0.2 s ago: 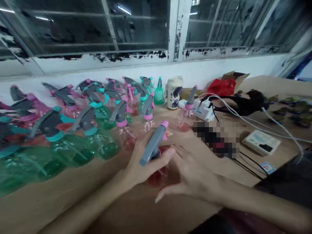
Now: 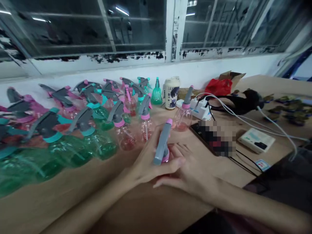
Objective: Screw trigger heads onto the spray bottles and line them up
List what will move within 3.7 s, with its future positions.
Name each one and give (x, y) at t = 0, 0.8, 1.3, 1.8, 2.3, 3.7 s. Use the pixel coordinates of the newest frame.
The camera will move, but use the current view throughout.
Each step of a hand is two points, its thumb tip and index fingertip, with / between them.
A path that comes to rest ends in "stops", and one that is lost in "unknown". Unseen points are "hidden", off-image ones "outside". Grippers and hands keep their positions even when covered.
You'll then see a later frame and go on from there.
pink spray bottle with grey trigger: (163, 158) (172, 126) (167, 121) stops
pink spray bottle with grey trigger: (183, 114) (183, 114) (183, 114) (183, 114) (183, 114) (154, 168)
left hand: (181, 159)/(175, 126) (152, 169)/(157, 171) (149, 167)/(153, 168) (147, 165)/(149, 171) (149, 165)/(149, 168) (145, 168)/(145, 149)
right hand: (156, 190)/(159, 153) (167, 136)/(171, 118) (163, 128)/(169, 113) (171, 122)/(174, 113) (189, 108)/(193, 102) (150, 170)/(154, 156)

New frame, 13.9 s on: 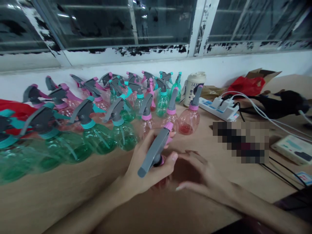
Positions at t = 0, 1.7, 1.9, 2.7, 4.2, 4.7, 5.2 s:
pink spray bottle with grey trigger: (159, 164) (212, 115) (211, 115) (208, 115) stops
left hand: (174, 154)/(171, 137) (171, 166)/(178, 157) (171, 165)/(178, 157) (171, 165)/(177, 158) outside unknown
right hand: (181, 188)/(175, 156) (214, 120)/(217, 112) unknown

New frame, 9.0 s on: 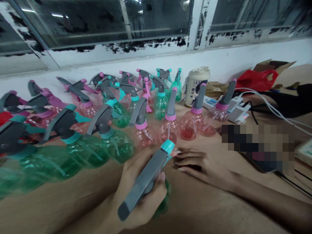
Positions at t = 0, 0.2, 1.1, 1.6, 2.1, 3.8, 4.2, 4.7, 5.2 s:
left hand: (161, 174)/(171, 162) (162, 172)/(168, 169) (166, 175)/(170, 158) (170, 191)/(172, 155) unknown

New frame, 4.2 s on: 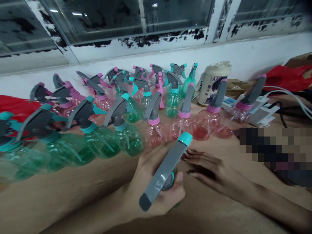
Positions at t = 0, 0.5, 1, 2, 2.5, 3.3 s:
green spray bottle with grey trigger: (168, 180) (167, 180) (166, 179) (166, 177) (166, 181) (166, 187)

